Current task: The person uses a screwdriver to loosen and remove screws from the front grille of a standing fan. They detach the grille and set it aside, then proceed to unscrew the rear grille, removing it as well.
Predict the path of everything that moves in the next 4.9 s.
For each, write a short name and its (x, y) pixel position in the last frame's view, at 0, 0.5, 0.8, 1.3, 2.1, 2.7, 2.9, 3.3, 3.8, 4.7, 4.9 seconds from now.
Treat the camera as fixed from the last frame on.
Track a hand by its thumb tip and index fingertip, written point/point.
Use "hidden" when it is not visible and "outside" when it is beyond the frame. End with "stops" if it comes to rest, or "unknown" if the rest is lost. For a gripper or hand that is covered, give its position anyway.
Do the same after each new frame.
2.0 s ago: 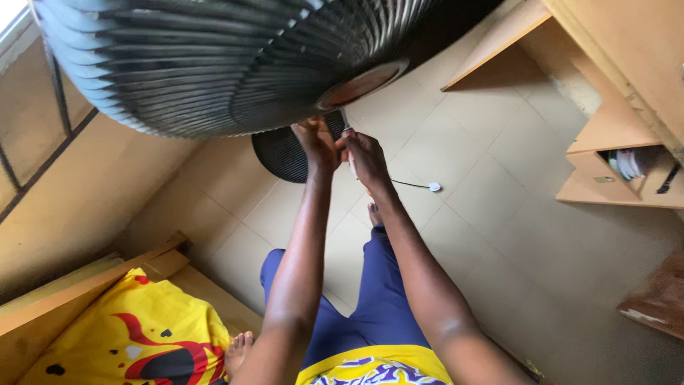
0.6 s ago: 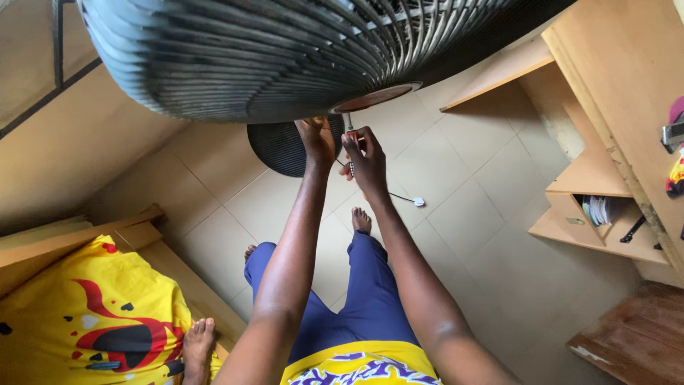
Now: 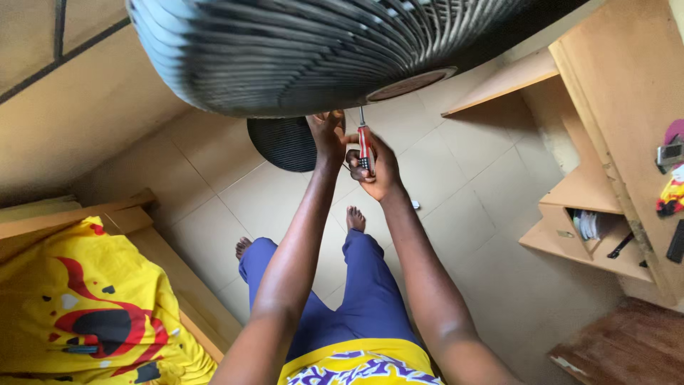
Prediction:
left hand: (339, 111)/(323, 92) (331, 110)/(311, 92) (331, 111)/(312, 94) (330, 110)/(314, 92) (326, 110)/(306, 93) (329, 112)/(312, 93) (328, 113)/(308, 94) (327, 112)/(308, 93) (324, 110)/(308, 90) (329, 110)/(307, 88) (331, 110)/(309, 88)
right hand: (370, 131)/(348, 145) (359, 136)/(361, 147) (363, 139)/(358, 143) (364, 131)/(353, 141) (356, 134)/(358, 143) (367, 126)/(353, 139) (360, 131)/(356, 136) (365, 128)/(353, 141) (359, 129)/(353, 138) (360, 135)/(361, 139) (369, 128)/(355, 140)

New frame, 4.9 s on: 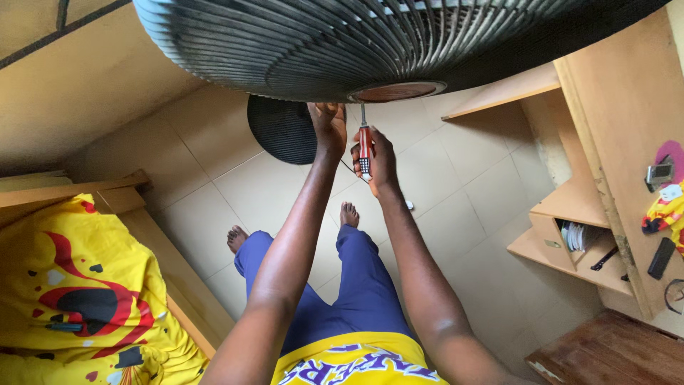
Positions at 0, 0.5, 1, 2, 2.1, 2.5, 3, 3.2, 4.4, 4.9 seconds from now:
left hand: (335, 106)/(313, 82) (327, 103)/(310, 80) (336, 102)/(320, 81) (328, 104)/(313, 79) (326, 103)/(314, 80) (330, 105)/(314, 83) (320, 101)/(310, 80) (320, 102)/(309, 78) (327, 104)/(311, 82) (320, 103)/(310, 79)
right hand: (372, 128)/(357, 139) (367, 132)/(353, 138) (369, 130)/(356, 132) (358, 133)/(359, 137) (366, 129)/(349, 137) (370, 125)/(352, 139) (365, 128)/(351, 140) stops

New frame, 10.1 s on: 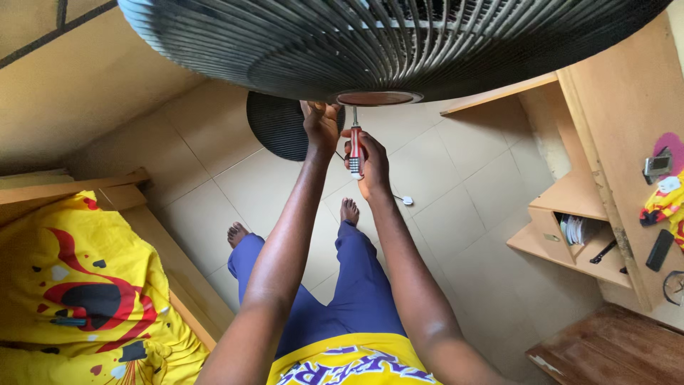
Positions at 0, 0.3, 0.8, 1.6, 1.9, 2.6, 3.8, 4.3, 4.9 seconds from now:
right hand: (362, 131)/(344, 133) (368, 131)/(349, 138) (365, 131)/(350, 141) (359, 138)/(354, 137) (364, 135)/(348, 137) (358, 132)/(360, 138) (363, 123)/(341, 130) (361, 120)/(338, 122) (357, 122)/(341, 123)

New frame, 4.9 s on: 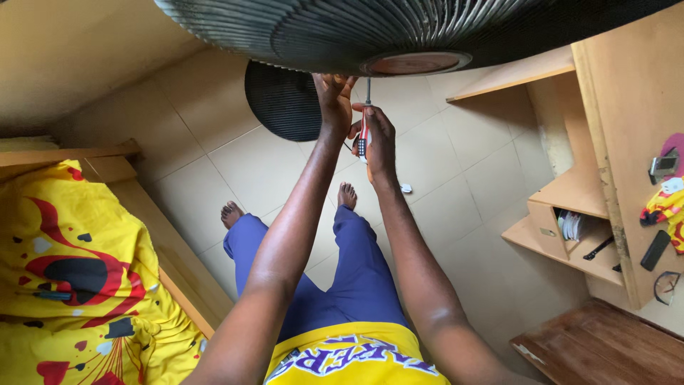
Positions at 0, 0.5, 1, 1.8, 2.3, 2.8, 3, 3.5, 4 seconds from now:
left hand: (337, 78)/(319, 52) (333, 80)/(316, 55) (335, 82)/(320, 56) (333, 82)/(316, 54) (339, 78)/(325, 53) (341, 83)/(322, 57) (339, 80)/(320, 54) (336, 84)/(352, 64) (375, 71)/(374, 78)
right hand: (371, 108)/(353, 107) (373, 110)/(353, 109) (375, 110)/(353, 107) (373, 111)/(351, 106) (370, 110)/(355, 107) (378, 106)/(357, 112) (375, 103)/(361, 111) (378, 101)/(362, 101) (375, 95)/(369, 102)

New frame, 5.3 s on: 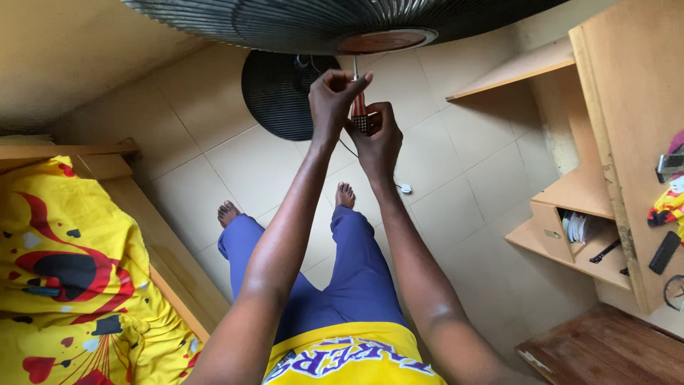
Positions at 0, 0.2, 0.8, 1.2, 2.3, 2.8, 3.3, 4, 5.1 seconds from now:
screwdriver with red stars-and-stripes handle: (358, 101) (360, 102) (357, 98) (355, 102) (356, 105) (354, 107) (355, 107) (359, 104) (369, 115)
left hand: (366, 80)/(355, 82) (361, 80)/(359, 87) (357, 76)/(353, 81) (351, 71)/(357, 73) (350, 70)/(347, 65) (344, 69)/(345, 62) (354, 73)/(354, 72) (362, 83)/(357, 82) (335, 57)/(341, 52)
right hand: (344, 121)/(366, 113) (347, 121)/(369, 115) (349, 119)/(363, 115) (362, 116)/(348, 118) (352, 129)/(352, 129) (363, 128)/(354, 128) (357, 129)/(355, 125) (351, 127)/(367, 116) (372, 131)/(368, 137)

